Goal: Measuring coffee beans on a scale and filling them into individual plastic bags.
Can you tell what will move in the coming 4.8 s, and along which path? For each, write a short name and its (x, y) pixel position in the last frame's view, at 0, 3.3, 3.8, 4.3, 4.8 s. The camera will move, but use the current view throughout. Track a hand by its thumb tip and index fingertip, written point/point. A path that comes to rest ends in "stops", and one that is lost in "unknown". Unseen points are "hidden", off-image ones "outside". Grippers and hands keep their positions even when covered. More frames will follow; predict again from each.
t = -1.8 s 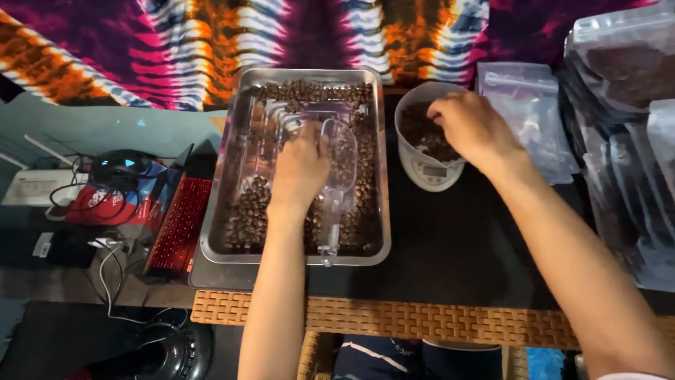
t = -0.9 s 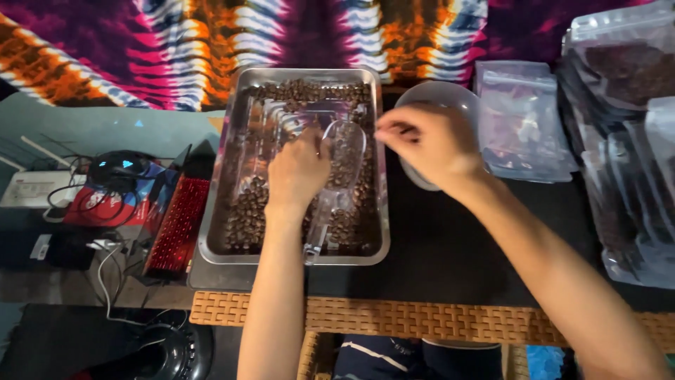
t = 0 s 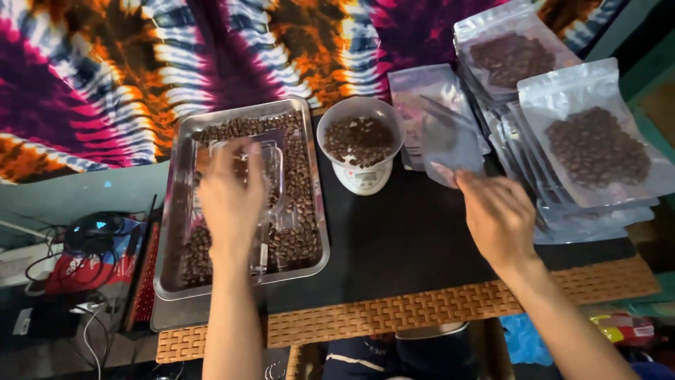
clear zip pouch: (451, 142) (398, 232) (400, 236) (395, 240) (395, 247)
left hand: (260, 150)/(254, 146) (384, 195)/(387, 195) (397, 200)/(395, 205) (390, 205)/(391, 205) (391, 210)/(392, 216)

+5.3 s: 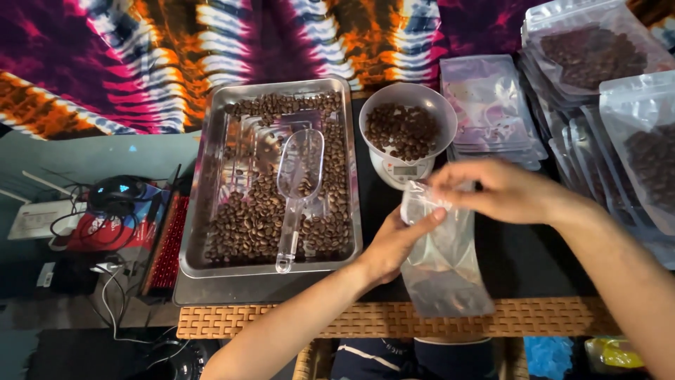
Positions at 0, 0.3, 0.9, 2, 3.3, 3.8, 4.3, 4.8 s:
translucent plastic weighing bowl: (407, 122) (407, 122) (423, 112) (453, 123) (458, 127) stops
left hand: (441, 214)/(445, 199) (444, 201)/(431, 205) (440, 202)/(433, 208) (437, 201)/(432, 204) (429, 214)/(425, 220) (431, 210)/(428, 217) (434, 207)/(431, 215) (427, 211)/(425, 218)
right hand: (440, 193)/(430, 195) (442, 123)/(463, 111) (459, 138)/(456, 112) (495, 153)/(504, 109) (501, 149)/(509, 113) (500, 146)/(514, 115) stops

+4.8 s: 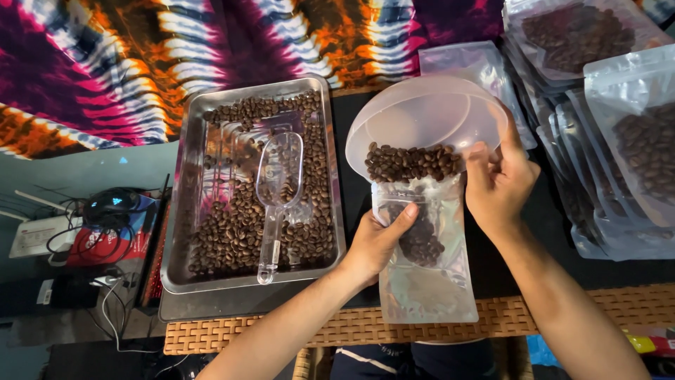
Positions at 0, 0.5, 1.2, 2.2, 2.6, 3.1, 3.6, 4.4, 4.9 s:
translucent plastic weighing bowl: (426, 131) (431, 133) (434, 132) (451, 130) (447, 145) (430, 67) (389, 123) (382, 121) (382, 121)
clear zip pouch: (424, 252) (424, 252) (423, 251) (423, 247) (418, 247) (377, 208) (330, 172) (340, 170) (392, 197)
left hand: (411, 211)/(410, 217) (415, 206)/(413, 213) (418, 198)/(415, 210) (415, 195)/(415, 205) (402, 202)/(417, 194) (365, 170)/(373, 161) (303, 133)/(323, 136) (304, 143)/(324, 139) (369, 167)/(375, 166)
right hand: (478, 143)/(488, 111) (483, 144)/(496, 109) (490, 142)/(503, 109) (497, 133)/(509, 115) (509, 140)/(529, 118) (471, 109)/(476, 80) (413, 138)/(428, 102) (405, 172)/(408, 134) (418, 174)/(426, 160)

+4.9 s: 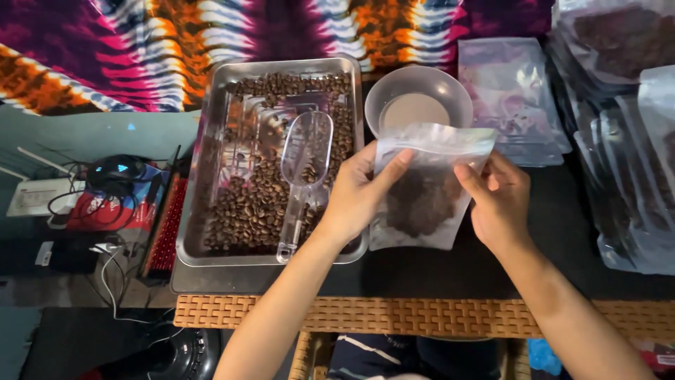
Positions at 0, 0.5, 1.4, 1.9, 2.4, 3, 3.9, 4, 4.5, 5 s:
clear zip pouch: (426, 187) (429, 200) (427, 203) (431, 196) (425, 166) (472, 127) (664, 19) (658, 21) (653, 17) (630, 28)
left hand: (413, 153)/(416, 153) (414, 151)/(417, 146) (441, 167)/(430, 170) (408, 143)/(422, 167) (411, 146)/(412, 141) (448, 149)/(453, 139) (642, 50)/(616, 19) (639, 48)/(614, 17) (641, 46)/(593, 33) (485, 32)/outside
right hand: (452, 166)/(461, 152) (452, 160)/(459, 162) (441, 163)/(455, 170) (475, 150)/(473, 176) (463, 161)/(459, 157) (528, 137)/(533, 110) outside outside outside (592, 147)/(601, 114)

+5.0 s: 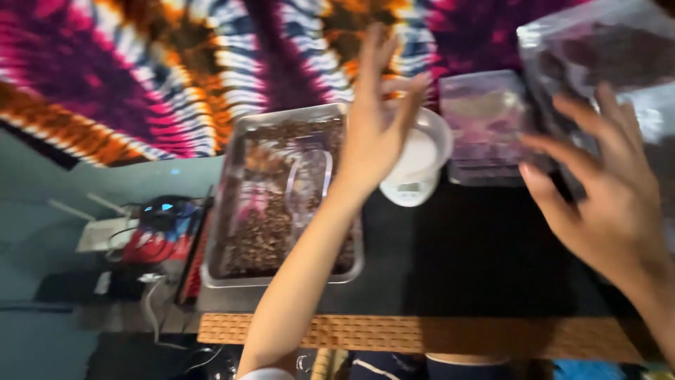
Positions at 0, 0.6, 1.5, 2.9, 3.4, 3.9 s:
clear plastic scoop: (306, 201) (306, 201) (299, 183) (260, 151) (287, 219) (302, 127)
left hand: (418, 86)/(376, 32) (331, 189)/(307, 146) (278, 178)/(273, 140) (195, 163)/(190, 154) (262, 176)/(261, 168) (288, 191)/(294, 192)
right hand: (527, 168)/(529, 140) (461, 179)/(465, 141) (318, 270)/(299, 236) (262, 167)/(228, 160) (299, 249)/(284, 241) (294, 142)/(280, 124)

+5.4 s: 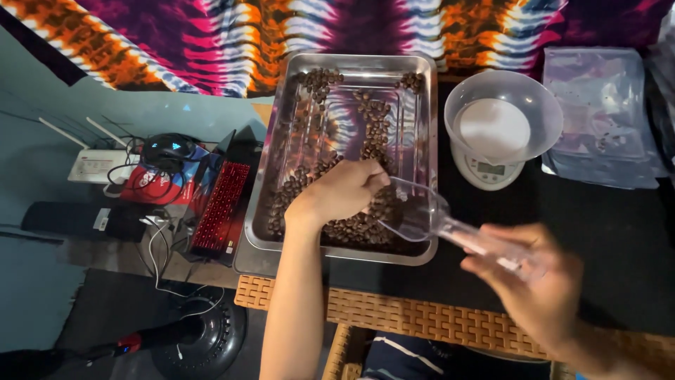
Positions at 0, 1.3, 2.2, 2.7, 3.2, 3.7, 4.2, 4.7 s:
clear plastic scoop: (443, 224) (331, 129) (352, 142) (345, 140) (398, 164) (401, 164) (389, 159) (341, 136)
left hand: (381, 179)/(378, 196) (280, 86)/(331, 88) (313, 95)/(359, 98) (303, 101)/(339, 99) (359, 113)/(395, 111) (359, 102)/(393, 110) (352, 105)/(392, 110) (304, 101)/(335, 107)
right hand: (467, 264)/(490, 234) (375, 174)/(365, 136) (369, 217)/(375, 208) (386, 103)/(391, 127) (374, 58)/(377, 82) (377, 94)/(375, 101) (402, 78)/(393, 70) (409, 235)/(387, 209)

